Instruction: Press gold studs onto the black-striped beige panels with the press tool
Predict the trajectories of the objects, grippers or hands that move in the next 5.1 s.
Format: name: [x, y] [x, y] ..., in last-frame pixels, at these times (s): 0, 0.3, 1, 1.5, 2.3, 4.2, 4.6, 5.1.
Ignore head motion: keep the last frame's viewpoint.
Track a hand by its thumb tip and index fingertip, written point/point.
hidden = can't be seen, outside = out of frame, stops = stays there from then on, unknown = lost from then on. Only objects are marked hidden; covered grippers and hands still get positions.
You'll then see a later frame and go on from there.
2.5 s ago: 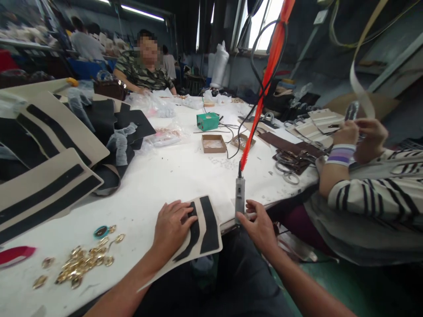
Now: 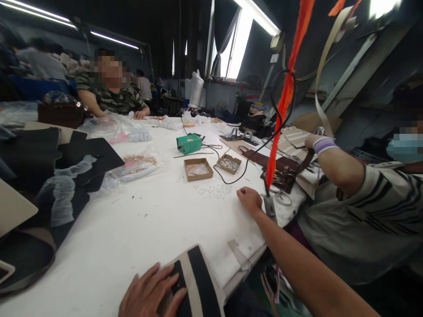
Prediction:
beige panel with black stripes: hidden [189, 294] [190, 301] outside outside hidden outside outside
gray press tool on orange strap: [270, 210] [270, 210] [270, 210] [270, 210] [270, 210] [263, 238] [244, 214] [210, 228]
right hand: [240, 192]/[239, 195] [240, 206]/[239, 210] [228, 213]/[226, 215] [187, 282]/[188, 285] [184, 289]/[186, 292] [261, 252]/[259, 245] [214, 251]/[217, 243] [165, 280]/[179, 270]

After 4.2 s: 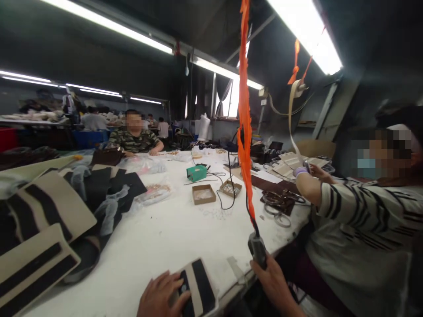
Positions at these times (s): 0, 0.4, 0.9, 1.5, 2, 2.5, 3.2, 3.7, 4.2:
beige panel with black stripes: hidden outside outside outside outside outside [190, 305] [189, 300] [189, 294]
gray press tool on orange strap: [258, 251] [233, 220] [210, 232] [209, 233] [205, 240] [194, 241] [242, 248] [240, 246] [243, 237]
small silver fastener: hidden [188, 289] [188, 287] [188, 287] hidden hidden [184, 287] [183, 284] [183, 280]
right hand: [251, 257]/[251, 254] [207, 238]/[211, 237] [177, 258]/[186, 258] [177, 261]/[185, 261] [172, 273]/[179, 272] [169, 271]/[178, 268] [240, 256]/[239, 248] [242, 248]/[240, 234] [212, 258]/[210, 249]

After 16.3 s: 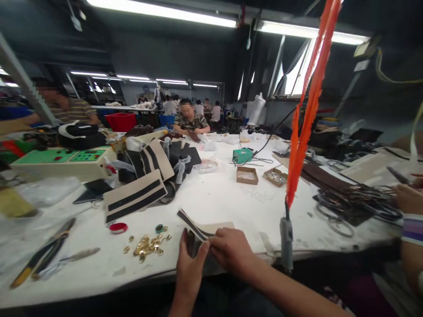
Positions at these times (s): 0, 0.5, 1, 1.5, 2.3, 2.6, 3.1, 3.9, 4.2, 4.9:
beige panel with black stripes: [204, 232] [190, 284] outside outside [224, 272] [209, 276] [214, 264] [217, 257] [218, 258] [226, 288]
gold stud: hidden hidden hidden hidden [232, 267] [221, 281] [236, 247] [226, 242] [225, 243] hidden
left hand: [206, 240]/[192, 228] [188, 277]/[189, 285] outside [122, 315]/[133, 299] [236, 299]/[213, 258] [221, 283]/[217, 272] [204, 253]/[203, 245] [212, 254]/[214, 247] [215, 259]/[217, 248] [215, 261]/[202, 235]
right hand: [216, 247]/[213, 248] outside [179, 246]/[175, 243] [168, 237]/[168, 241] [237, 267]/[231, 277] [225, 281]/[214, 281] [236, 250]/[234, 250] [228, 245]/[224, 242] [228, 247]/[224, 245] [231, 261]/[227, 270]

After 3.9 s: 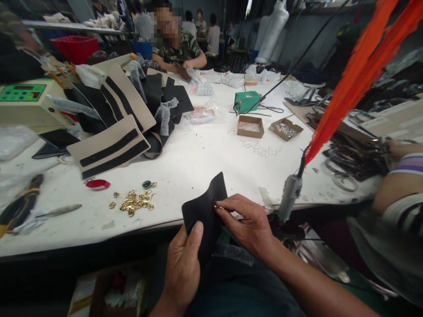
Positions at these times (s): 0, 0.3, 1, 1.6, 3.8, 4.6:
beige panel with black stripes: [206, 220] [207, 224] [216, 272] [226, 265] [219, 198] [214, 233]
small silver fastener: hidden hidden hidden [230, 304] hidden [216, 260]
left hand: [199, 221]/[203, 208] [202, 229]/[206, 212] [201, 235]/[179, 209] [213, 224]/[201, 204] [217, 197]/[213, 189] [218, 201]/[217, 193]
right hand: [220, 210]/[214, 207] [219, 213]/[214, 211] [223, 244]/[216, 247] [230, 226]/[226, 232] unknown

